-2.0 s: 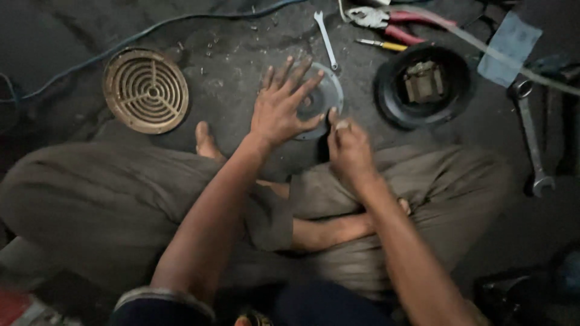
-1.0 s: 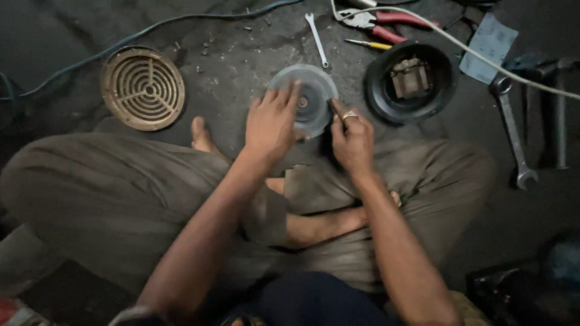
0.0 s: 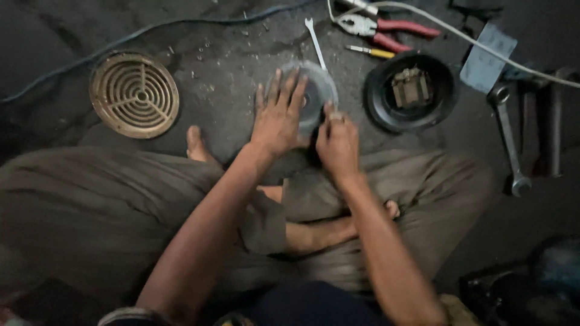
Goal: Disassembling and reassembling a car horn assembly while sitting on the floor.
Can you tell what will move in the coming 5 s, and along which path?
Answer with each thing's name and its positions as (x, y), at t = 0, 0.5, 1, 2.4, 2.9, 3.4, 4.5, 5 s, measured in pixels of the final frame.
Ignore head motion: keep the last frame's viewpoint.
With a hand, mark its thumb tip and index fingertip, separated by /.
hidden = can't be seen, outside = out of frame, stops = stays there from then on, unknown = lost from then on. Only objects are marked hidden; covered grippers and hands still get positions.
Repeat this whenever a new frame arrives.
grey round horn diaphragm disc: (302, 98) (301, 97) (302, 97) (278, 103) (281, 97) (285, 99) (298, 101) (294, 99)
small dark sandpaper piece: (324, 116) (327, 99) (355, 104) (322, 126) (279, 119) (355, 102) (345, 107) (304, 117)
left hand: (307, 144)/(304, 78) (306, 145)/(306, 76) (314, 149)/(306, 71) (264, 95)/(247, 87) (262, 84)/(251, 88) (291, 103)/(270, 67) (280, 84)/(264, 75) (275, 69)/(262, 76)
right hand: (326, 121)/(325, 103) (330, 113)/(329, 92) (358, 107)/(354, 89) (310, 124)/(311, 113) (287, 113)/(283, 97) (354, 100)/(353, 91) (342, 103)/(339, 97) (311, 117)/(303, 104)

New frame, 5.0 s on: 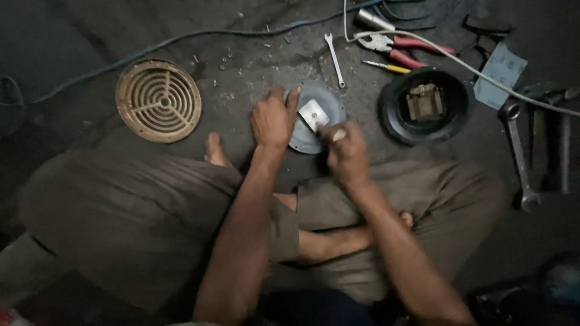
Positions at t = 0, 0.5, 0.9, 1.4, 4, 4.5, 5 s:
small dark sandpaper piece: (323, 136) (371, 114) (397, 109) hidden hidden hidden hidden
left hand: (296, 88)/(282, 94) (294, 87)/(279, 96) (275, 90)/(259, 89) (187, 65)/(171, 60) (119, 270)/(141, 251) (115, 276)/(140, 254) (119, 277)/(138, 252)
right hand: (329, 136)/(322, 123) (371, 108)/(370, 100) (396, 105)/(391, 100) (358, 141)/(362, 141) unknown

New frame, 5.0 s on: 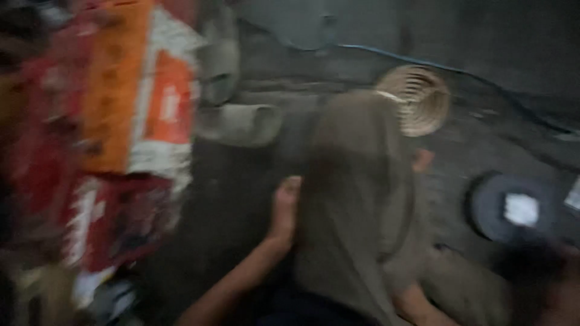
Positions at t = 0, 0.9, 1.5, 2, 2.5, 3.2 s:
black horn housing with coil: (575, 294) (575, 294) (559, 316) (370, 275) (336, 246) (356, 256)
left hand: (294, 181)/(303, 179) (536, 190)/(536, 187) (500, 227)/(504, 241) (374, 239)/(393, 251) (325, 244)/(345, 253) (288, 231)/(310, 239)

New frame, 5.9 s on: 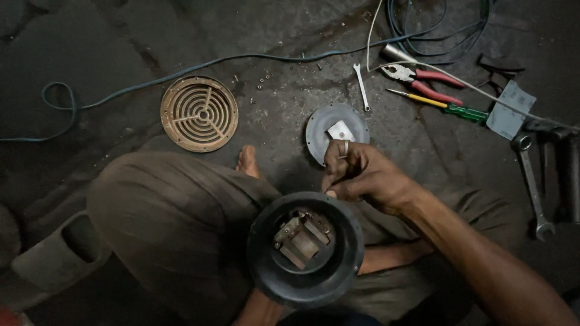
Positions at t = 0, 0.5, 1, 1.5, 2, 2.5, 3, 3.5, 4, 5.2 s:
grey round horn diaphragm disc: (337, 133) (337, 133) (337, 133) (337, 133) (337, 133) (337, 133) (337, 141) (338, 140) (332, 139) (292, 245)
black horn housing with coil: (305, 249) (310, 252) (314, 244) (327, 265) (321, 262) (320, 258) (307, 261) (306, 255) (302, 247) (300, 245)
right hand: (332, 194)/(333, 169) (339, 195)/(338, 170) (358, 208)/(349, 162) (351, 211)/(351, 170) (344, 207)/(345, 172) (342, 204)/(343, 178) (334, 145)/(343, 127) (364, 139)/(358, 136) (323, 153)/(330, 119) (289, 262)/(298, 212)

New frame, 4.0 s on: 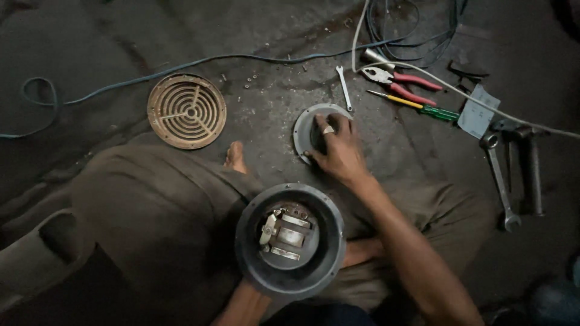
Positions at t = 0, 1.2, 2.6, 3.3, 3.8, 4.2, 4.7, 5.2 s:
grey round horn diaphragm disc: (322, 135) (281, 230) (311, 207) (283, 213) (283, 215) (279, 211) (273, 213) (269, 215)
black horn housing with coil: (290, 241) (290, 237) (293, 215) (275, 225) (273, 229) (269, 225) (271, 226) hidden
left hand: (245, 219)/(258, 218) (261, 203)/(276, 203) (262, 191)/(287, 177) (263, 194)/(289, 177) (263, 195)/(290, 179) (260, 192)/(285, 177) stops
right hand: (312, 148)/(321, 115) (281, 249)/(292, 200) (324, 200)/(334, 186) (290, 222)/(308, 187) (292, 227)/(303, 187) (287, 227)/(299, 184) (295, 239)/(288, 185) (289, 243)/(283, 190)

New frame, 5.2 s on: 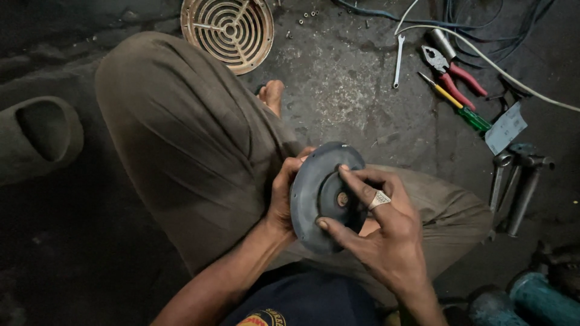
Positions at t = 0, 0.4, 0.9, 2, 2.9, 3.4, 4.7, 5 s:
grey round horn diaphragm disc: (332, 198) (330, 198) (327, 199) (328, 198) (327, 200) (334, 224) (306, 204) (317, 205)
round brass-coloured horn grille: (227, 30) (227, 30) (227, 30) (227, 30) (227, 30) (227, 30) (414, 133) (421, 143)
left hand: (304, 160)/(329, 154) (301, 159)/(330, 156) (300, 161)/(325, 156) (301, 160)/(328, 156) (301, 157)/(332, 155) (294, 132)/(335, 132) (250, 178)/(287, 190) (234, 167)/(275, 179)
right hand: (323, 227)/(340, 170) (319, 228)/(340, 171) (314, 229)/(336, 170) (313, 227)/(337, 168) (321, 233)/(339, 169) (295, 63)/(273, 35) (407, 153)/(417, 140) (412, 157)/(425, 142)

